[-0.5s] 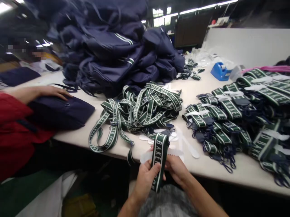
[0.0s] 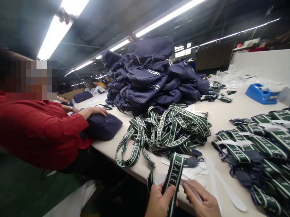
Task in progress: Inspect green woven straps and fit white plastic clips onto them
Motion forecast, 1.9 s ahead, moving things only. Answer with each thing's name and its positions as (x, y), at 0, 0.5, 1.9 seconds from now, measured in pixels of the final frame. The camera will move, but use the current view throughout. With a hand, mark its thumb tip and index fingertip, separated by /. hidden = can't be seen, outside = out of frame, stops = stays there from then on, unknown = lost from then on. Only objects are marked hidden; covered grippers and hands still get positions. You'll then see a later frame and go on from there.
folded green woven strap with white lettering: (179, 191) (172, 191) outside
white plastic clip: (180, 181) (180, 204) outside
right hand: (182, 187)/(181, 183) (181, 212)/(177, 201) outside

